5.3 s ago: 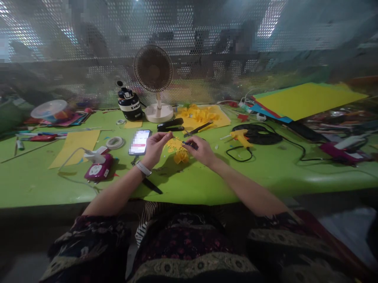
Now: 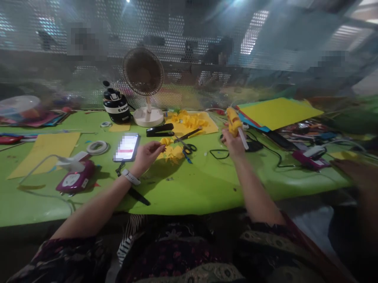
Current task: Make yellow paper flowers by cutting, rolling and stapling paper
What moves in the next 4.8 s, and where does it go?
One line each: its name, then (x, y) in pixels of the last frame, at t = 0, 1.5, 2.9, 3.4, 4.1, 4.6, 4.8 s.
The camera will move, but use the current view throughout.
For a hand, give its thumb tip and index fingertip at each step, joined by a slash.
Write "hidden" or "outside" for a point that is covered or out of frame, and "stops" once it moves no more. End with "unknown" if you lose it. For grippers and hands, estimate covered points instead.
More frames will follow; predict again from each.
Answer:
yellow hot glue gun: (234, 122) (180, 154) (181, 154) (180, 153) (220, 139) stops
right hand: (218, 130)/(219, 127) (180, 164)/(185, 165) (181, 164)/(185, 165) (180, 164)/(185, 166) (217, 142)/(224, 138) (222, 146)/(230, 142) (218, 138)/(221, 136)

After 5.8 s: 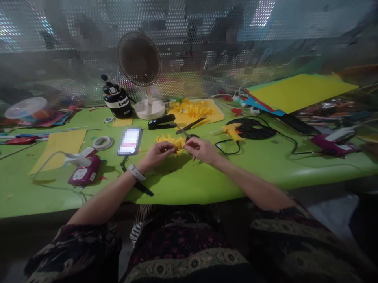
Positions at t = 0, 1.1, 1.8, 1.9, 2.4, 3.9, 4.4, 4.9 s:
right hand: (184, 149)/(186, 148) (189, 143)/(189, 145) (185, 148)/(187, 149) (185, 149)/(186, 150) (184, 151)/(184, 152) stops

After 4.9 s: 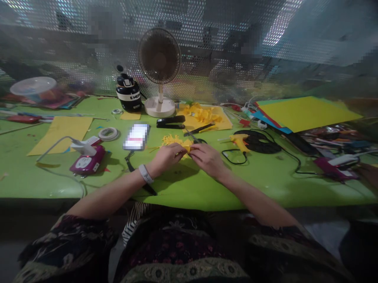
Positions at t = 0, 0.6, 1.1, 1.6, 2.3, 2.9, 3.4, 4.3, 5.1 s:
left hand: (185, 152)/(187, 153) (186, 152)/(186, 153) (185, 152)/(186, 152) (186, 155)/(188, 148) (184, 152)/(187, 145) (183, 151)/(188, 145) (184, 152)/(188, 144) (183, 148)/(182, 149) (182, 146)/(178, 151)
right hand: (190, 154)/(188, 154) (190, 154)/(188, 154) (190, 155)/(188, 154) (191, 154)/(188, 153) (190, 157)/(185, 156) (190, 157)/(185, 156) (191, 156)/(187, 155) (196, 152)/(189, 146) (193, 151)/(191, 152)

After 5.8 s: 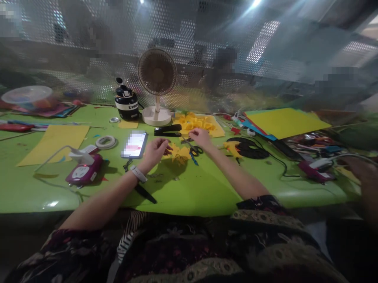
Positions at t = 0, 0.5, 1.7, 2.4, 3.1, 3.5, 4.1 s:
pile of yellow paper flowers: (197, 123) (197, 123) (192, 119) (199, 115) (207, 111) (206, 123) (206, 123)
left hand: (170, 141)/(169, 144) (162, 133)/(161, 138) (166, 138)/(165, 138) (170, 132)/(177, 125) (169, 133)/(174, 131) (169, 132)/(175, 130) (171, 136)/(175, 127)
right hand: (189, 134)/(188, 135) (185, 157)/(186, 153) (198, 129)/(194, 121) unknown

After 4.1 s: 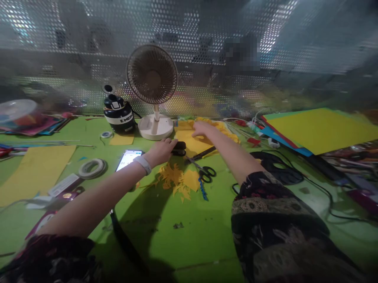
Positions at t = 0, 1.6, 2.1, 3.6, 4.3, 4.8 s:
small yellow paper square: (185, 126) (192, 126) (178, 197) (178, 203) (189, 195) (182, 204)
left hand: (171, 152)/(176, 141) (172, 151)/(174, 134) (172, 196)/(168, 194) (175, 194)/(174, 195) (173, 203)/(176, 172) (175, 201)/(174, 195)
right hand: (193, 136)/(195, 132) (192, 122)/(198, 126) (182, 185)/(187, 189) (183, 206)/(178, 202) (196, 194)/(193, 187) (188, 204)/(189, 201)

